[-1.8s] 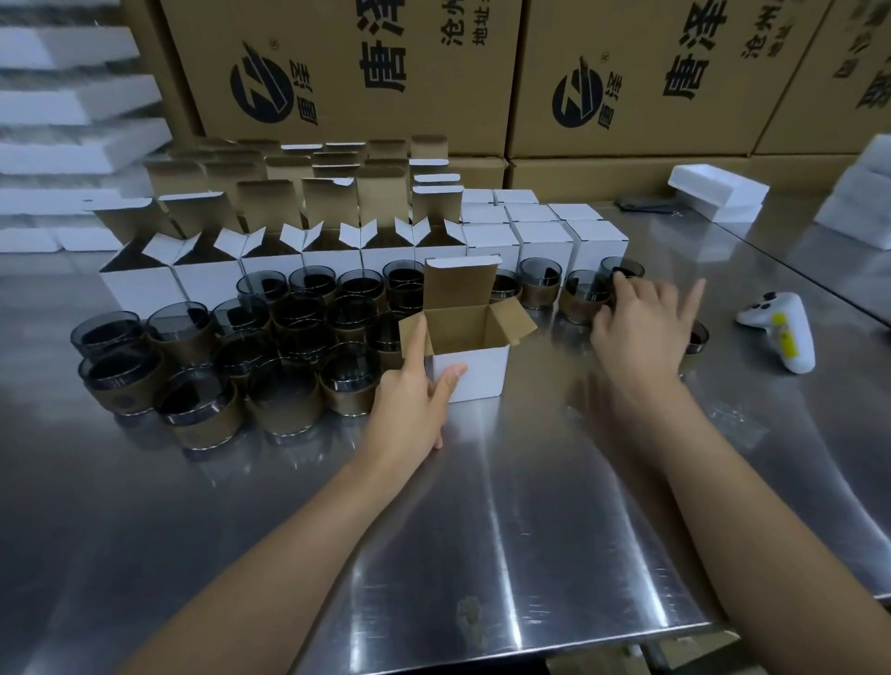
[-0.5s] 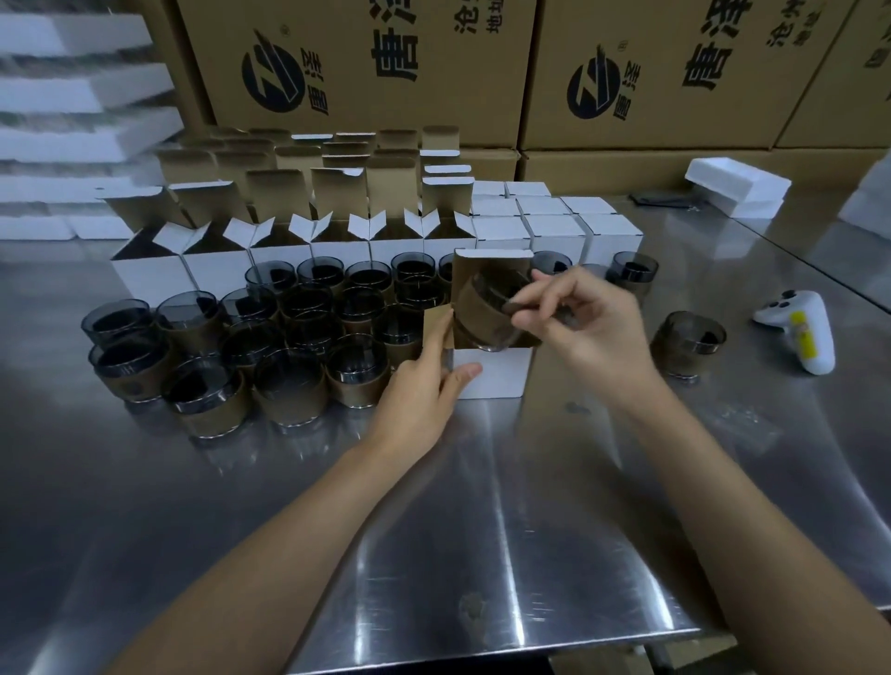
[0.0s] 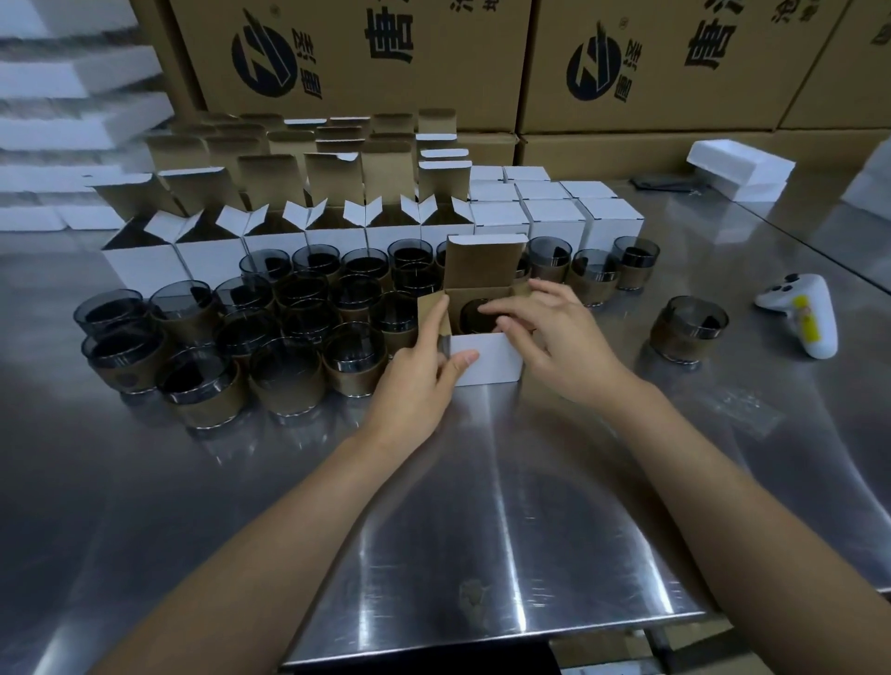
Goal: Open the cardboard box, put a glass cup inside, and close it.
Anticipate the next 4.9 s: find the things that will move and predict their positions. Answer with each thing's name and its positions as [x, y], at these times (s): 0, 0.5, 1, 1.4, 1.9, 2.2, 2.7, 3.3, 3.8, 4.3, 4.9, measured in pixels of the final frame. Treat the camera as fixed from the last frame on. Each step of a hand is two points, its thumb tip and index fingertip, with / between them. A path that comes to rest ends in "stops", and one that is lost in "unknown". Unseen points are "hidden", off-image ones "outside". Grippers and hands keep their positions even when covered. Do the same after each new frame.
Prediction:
small white cardboard box: [484, 348] [485, 343] [493, 337] [489, 344] [486, 343] [487, 342] [481, 339] [485, 341] [485, 340] [566, 248] [577, 109]
left hand: [470, 347]/[440, 288] [460, 327]/[419, 258] [473, 331]/[471, 321] [460, 315]/[456, 328] [458, 317]/[459, 320] [457, 320]/[456, 323] [453, 332]/[448, 303] [458, 322]/[460, 318] [453, 329]/[457, 325] [523, 327]/[509, 323] [597, 315]/[581, 334]
right hand: [501, 316]/[481, 307] [531, 253]/[500, 236] [524, 257]/[494, 254] [537, 287]/[509, 261] [505, 307]/[519, 249] [505, 303]/[498, 268] [490, 337]/[485, 297] [500, 326]/[474, 315] [500, 331]/[483, 298] [580, 236]/[594, 208] [584, 145]/[595, 75]

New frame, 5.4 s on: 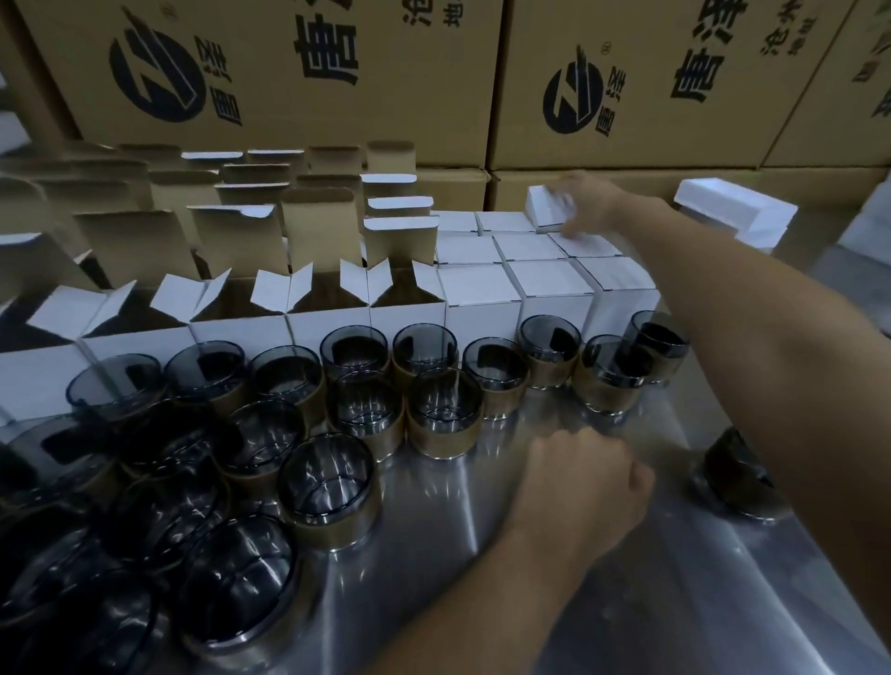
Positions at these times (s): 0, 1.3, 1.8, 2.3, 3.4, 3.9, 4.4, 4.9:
small white cardboard box: [551, 207] [567, 227] stops
small white cardboard box: [408, 301] [408, 301] [408, 301] [403, 294] [502, 512] [508, 558] [478, 507] [485, 517]
left hand: [634, 451]/[604, 466] [461, 470]/[460, 432] [447, 473]/[462, 445] [449, 476]/[470, 458] [424, 519]/[412, 561] [513, 538]/[441, 549] [394, 499]/[369, 428] [456, 508]/[412, 429]
right hand: [559, 232]/[555, 185] [413, 423]/[393, 459] [417, 315]/[409, 306] [398, 303]/[393, 302] [547, 499]/[538, 494] [514, 486]/[517, 462] [558, 452]/[515, 454] [541, 442]/[546, 468]

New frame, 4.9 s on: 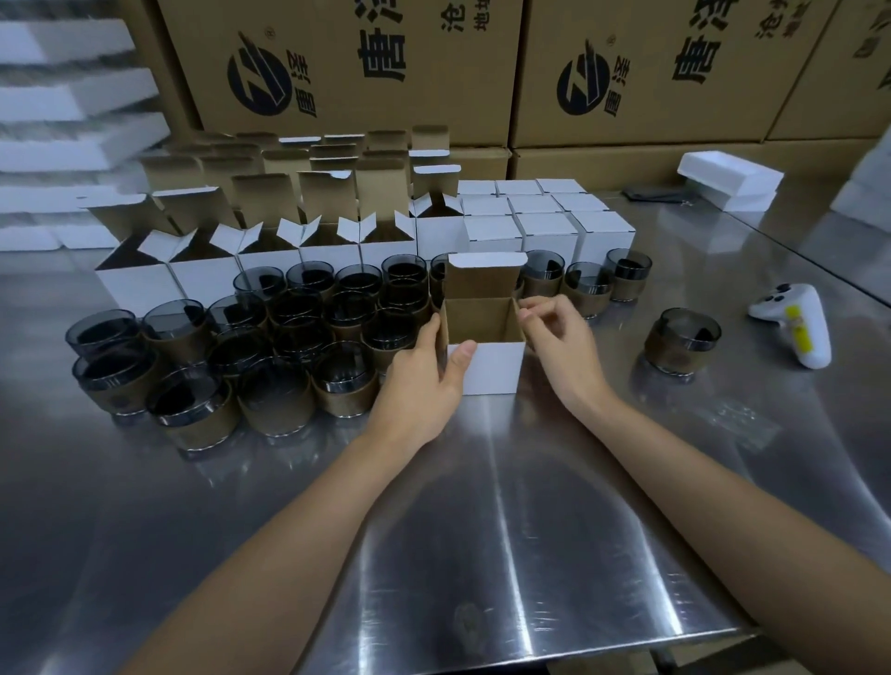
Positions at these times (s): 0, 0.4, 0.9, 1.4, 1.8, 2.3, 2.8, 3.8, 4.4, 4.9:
smoked glass cup with brown sleeve: [588, 288] [588, 288] [588, 288] [584, 286] [578, 302] [582, 252] [490, 304] [491, 321] hidden hidden
left hand: [466, 336]/[442, 301] [474, 341]/[451, 313] [502, 360]/[443, 294] [480, 350]/[441, 291] [480, 350]/[441, 293] [480, 350]/[441, 293] [482, 351]/[442, 294] [479, 343]/[425, 270] [479, 338]/[474, 312] [461, 327]/[474, 318]
right hand: [523, 312]/[523, 323] [531, 314]/[511, 280] [529, 305]/[507, 286] [575, 302]/[570, 285] [582, 293]/[581, 273] [575, 259]/[583, 260] [484, 319]/[489, 312] [558, 306]/[564, 270] [518, 312]/[528, 272] [523, 319]/[499, 291]

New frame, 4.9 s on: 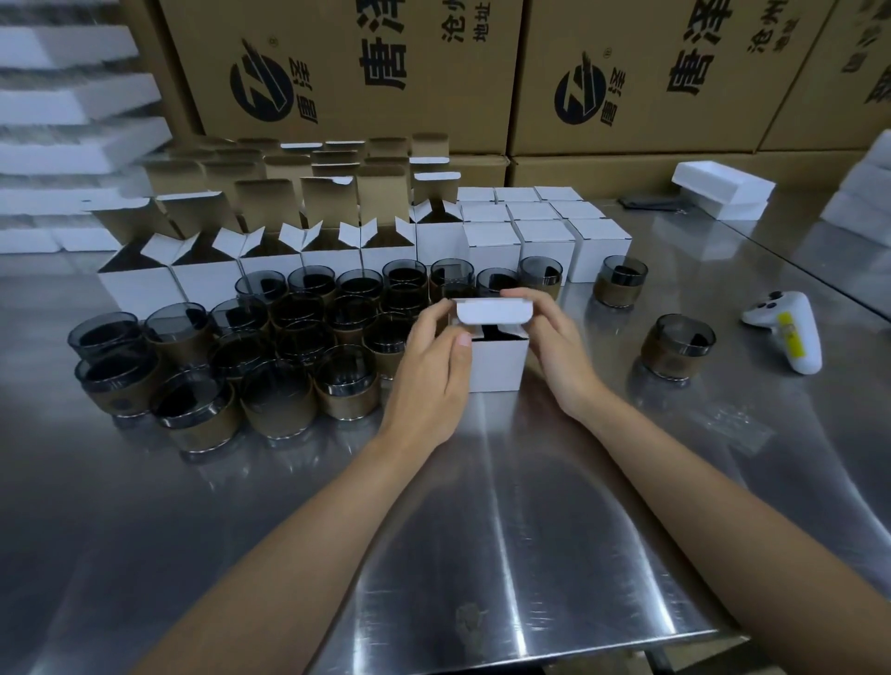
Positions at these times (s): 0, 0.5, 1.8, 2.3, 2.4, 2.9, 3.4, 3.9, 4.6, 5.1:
small white cardboard box: [493, 352] [482, 349] [469, 345] [521, 216] [501, 199] [424, 208] [427, 238] stops
small white cardboard box: [439, 228] [439, 228] [439, 228] [439, 228] [439, 228] [439, 228] [439, 228] [434, 209] [464, 208] [460, 382]
left hand: [462, 331]/[474, 322] [457, 333]/[453, 308] [455, 333]/[448, 308] [497, 354]/[501, 329] [497, 354]/[504, 345] [492, 354]/[496, 359] [489, 355]/[495, 358] [482, 354]/[485, 359] [481, 339]/[484, 350] [442, 334]/[426, 349]
right hand: [522, 324]/[499, 296] [496, 330]/[487, 307] [482, 362]/[492, 319] [538, 231]/[564, 200] [515, 213]/[538, 179] [451, 233]/[444, 174] [446, 247]/[446, 227] [460, 205]/[441, 197] [498, 117]/[513, 82] [473, 315]/[466, 287]

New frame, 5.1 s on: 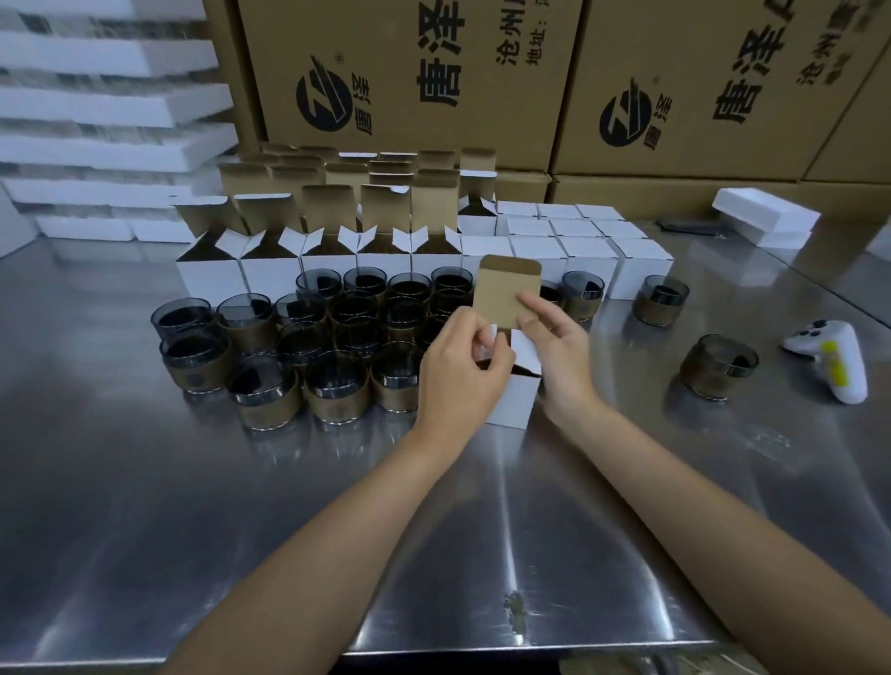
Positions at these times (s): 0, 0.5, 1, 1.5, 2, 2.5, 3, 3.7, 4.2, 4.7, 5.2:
small white cardboard box: [510, 383] [512, 383] [517, 374] [523, 366] stops
smoked glass cup with brown sleeve: [718, 367] [718, 367] [718, 367] [718, 367] [697, 366] [581, 348] [571, 297] [515, 344] [517, 343] hidden hidden
left hand: [496, 337]/[482, 349] [499, 329]/[488, 322] [461, 329]/[466, 304] [529, 349]/[481, 311] [527, 352]/[475, 310] [528, 351]/[477, 310] [528, 352]/[485, 316] [531, 349]/[484, 315] [528, 350]/[474, 301] [529, 356]/[480, 281] [493, 341]/[474, 282]
right hand: [520, 322]/[516, 295] [495, 324]/[504, 300] [558, 327]/[527, 297] [570, 320]/[562, 283] [648, 349]/[670, 335] [552, 385]/[556, 319] [571, 313]/[578, 273] [529, 344]/[534, 352] [564, 334]/[547, 301] [541, 337]/[525, 309] [541, 332]/[537, 306]

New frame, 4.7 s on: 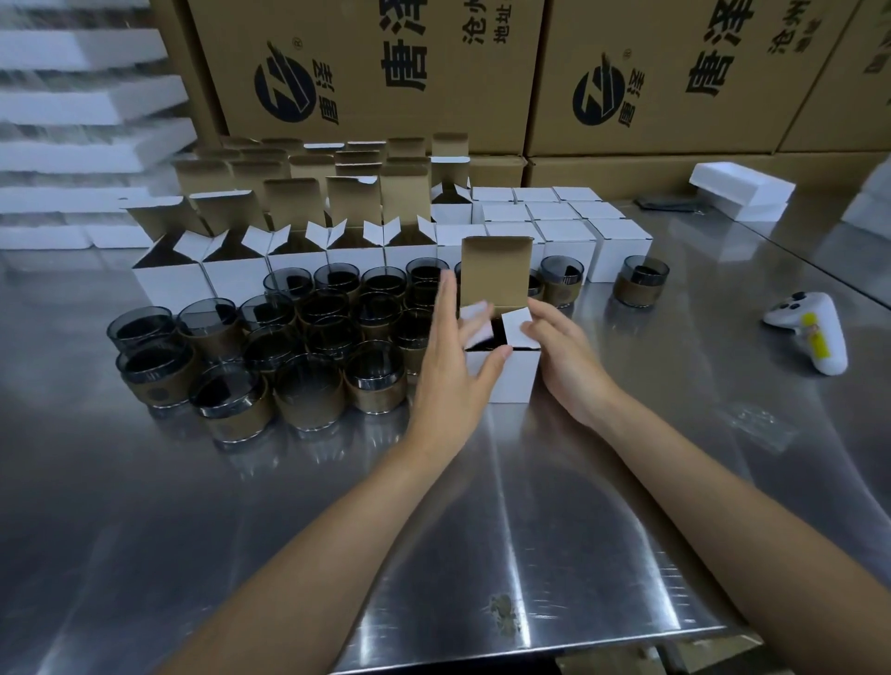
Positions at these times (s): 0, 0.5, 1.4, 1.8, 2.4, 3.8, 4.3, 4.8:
small white cardboard box: [503, 362] [502, 360] [498, 360] [495, 358] [514, 221] [455, 213] stops
small white cardboard box: [451, 205] [451, 205] [451, 205] [451, 205] [451, 205] [451, 205] [443, 187] [443, 187]
left hand: [507, 348]/[452, 272] [470, 334]/[446, 274] [474, 338]/[484, 334] [470, 347]/[465, 304] [509, 327]/[510, 315] [515, 348]/[528, 337] [496, 345]/[514, 341] [498, 346]/[514, 343]
right hand: [520, 327]/[503, 299] [520, 322]/[514, 295] [509, 343]/[503, 319] [513, 358]/[504, 334] [516, 237]/[539, 197] [465, 218]/[457, 212] [471, 198]/[459, 191] [445, 195]/[464, 202]

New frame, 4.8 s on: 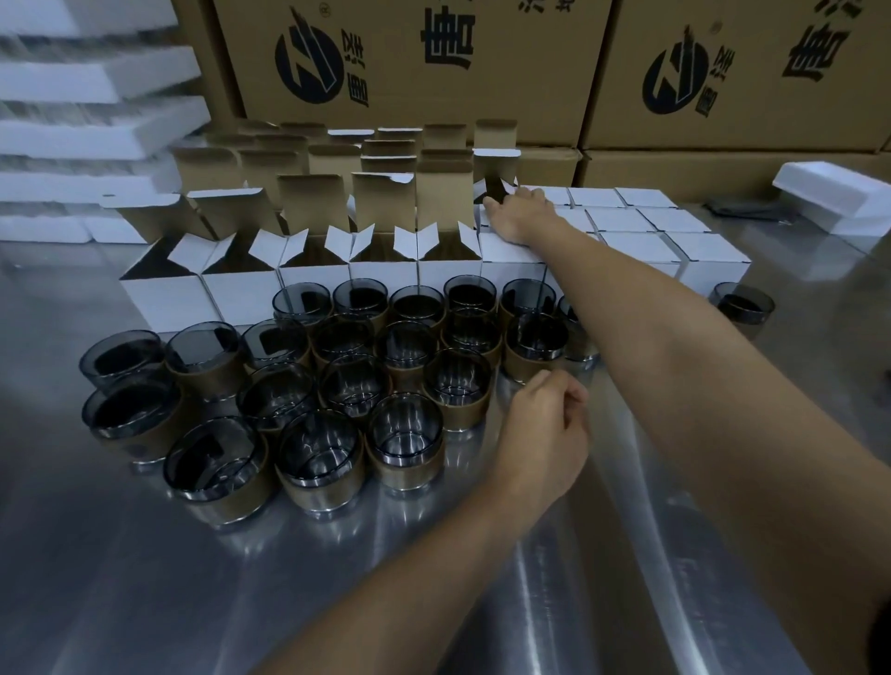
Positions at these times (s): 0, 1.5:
small white cardboard box: [496, 191] [695, 569]
left hand: [560, 401]/[579, 398] [544, 374]/[516, 371]
right hand: [491, 196]/[510, 204] [642, 357]/[634, 309]

